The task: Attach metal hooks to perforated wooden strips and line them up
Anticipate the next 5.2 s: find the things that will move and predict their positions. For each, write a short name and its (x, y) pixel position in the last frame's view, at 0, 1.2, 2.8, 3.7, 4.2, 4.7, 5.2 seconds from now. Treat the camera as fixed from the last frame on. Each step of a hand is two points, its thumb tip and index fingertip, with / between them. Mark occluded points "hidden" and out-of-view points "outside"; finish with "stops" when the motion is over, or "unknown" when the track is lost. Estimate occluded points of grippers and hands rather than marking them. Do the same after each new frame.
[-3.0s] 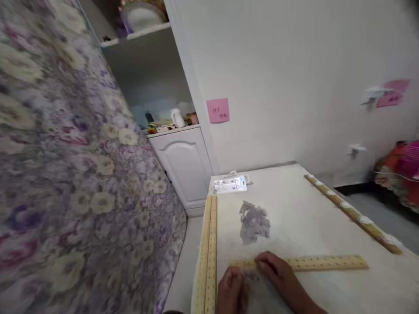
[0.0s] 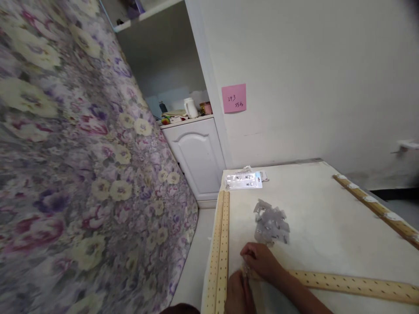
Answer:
metal hook with clear adhesive pad: hidden hidden (269, 245) (271, 272) (275, 274) (267, 269) (266, 268)
left hand: (243, 277)/(245, 274) (240, 278)/(243, 271) (242, 281)/(241, 271) (276, 284)/(277, 297) (276, 280)/(276, 298) (270, 279)/(271, 289) (269, 281)/(269, 286)
right hand: (248, 257)/(242, 258) (247, 268)/(242, 256) (280, 250)/(277, 252) (283, 289)/(284, 290) (281, 269)/(277, 265) (272, 259)/(270, 260) (271, 259)/(269, 261)

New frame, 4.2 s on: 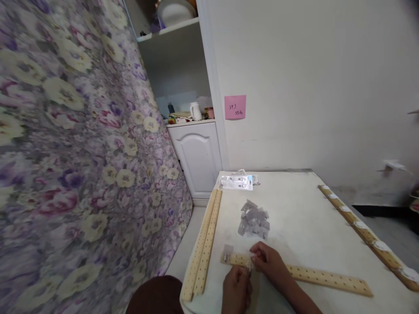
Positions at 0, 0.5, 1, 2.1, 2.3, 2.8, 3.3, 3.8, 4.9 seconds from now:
metal hook with clear adhesive pad: (249, 262) (242, 256) (241, 255) (244, 255) (243, 255) (243, 255) (243, 255) (243, 255) (237, 254)
left hand: (248, 265)/(247, 281) (245, 266)/(244, 275) (244, 268)/(244, 274) (243, 269)/(247, 270) (242, 267)/(247, 268) (242, 267)/(246, 265) stops
right hand: (255, 258)/(253, 255) (249, 251)/(247, 252) (249, 251)/(248, 253) (249, 250)/(247, 252) (249, 250)/(247, 252) (249, 250)/(247, 251) (246, 255)/(246, 251) (246, 257)/(245, 250) (280, 275)/(274, 266)

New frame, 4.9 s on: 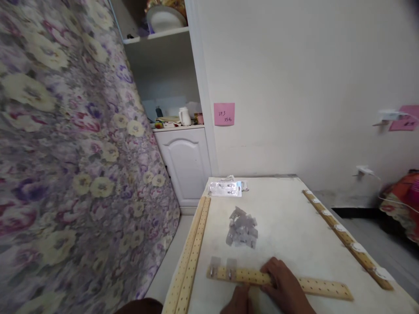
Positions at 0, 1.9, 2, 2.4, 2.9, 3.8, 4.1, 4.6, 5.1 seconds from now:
perforated wooden strip: (275, 281) (266, 281) stops
metal hook with clear adhesive pad: hidden (257, 256) (255, 262) (248, 280) (251, 285) (243, 272) stops
right hand: (269, 288)/(263, 278) (259, 266)/(266, 274) (257, 274)/(263, 283) (251, 295)/(256, 300) (255, 273)/(253, 274) (246, 263)/(245, 266) stops

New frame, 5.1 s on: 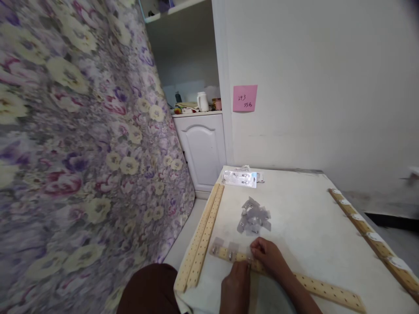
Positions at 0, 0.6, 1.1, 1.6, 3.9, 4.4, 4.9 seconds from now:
metal hook with clear adhesive pad: hidden hidden hidden hidden (261, 250) (269, 259) (275, 267)
left hand: (245, 269)/(250, 271) (245, 269)/(250, 271) (246, 268)/(250, 270) (245, 271)/(249, 271) (252, 276)/(256, 266) (259, 266)/(263, 267) (269, 267)/(266, 275)
right hand: (255, 251)/(253, 252) (253, 253)/(252, 252) (252, 257)/(252, 250) (252, 259)/(251, 250) (271, 253)/(273, 259) (278, 260)/(284, 266) (284, 264)/(288, 266)

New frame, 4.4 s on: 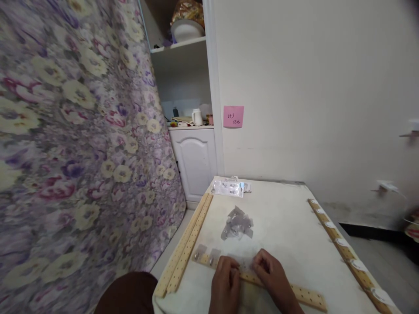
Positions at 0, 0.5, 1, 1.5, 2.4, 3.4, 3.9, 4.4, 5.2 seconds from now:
metal hook with clear adhesive pad: (245, 264) (250, 271) (250, 278) (248, 275) (249, 273) stops
left hand: (236, 271)/(240, 272) (243, 270)/(243, 279) (250, 282)/(248, 293) (249, 275)/(248, 286) (247, 276)/(250, 285) (245, 279)/(251, 285) (244, 278)/(252, 286) (248, 276)/(252, 286) (248, 275)/(252, 287)
right hand: (254, 264)/(258, 270) (259, 269)/(263, 271) (256, 270)/(255, 272) (254, 265)/(252, 266) stops

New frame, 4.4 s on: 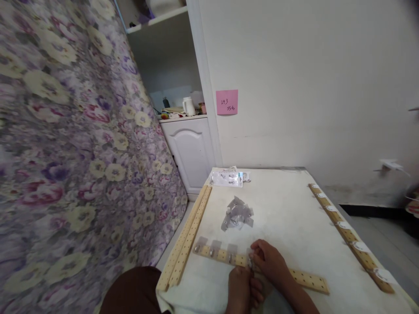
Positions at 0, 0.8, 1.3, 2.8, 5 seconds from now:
metal hook with clear adhesive pad: (251, 260) (251, 261) (251, 260) (251, 260) (246, 249)
left hand: (249, 264)/(253, 274) (249, 264)/(253, 275) (248, 266)/(252, 277) (242, 288)/(250, 267) unknown
right hand: (255, 255)/(253, 251) (254, 260)/(253, 252) (256, 255)/(255, 249) (257, 260)/(255, 254) (248, 222)/(249, 225)

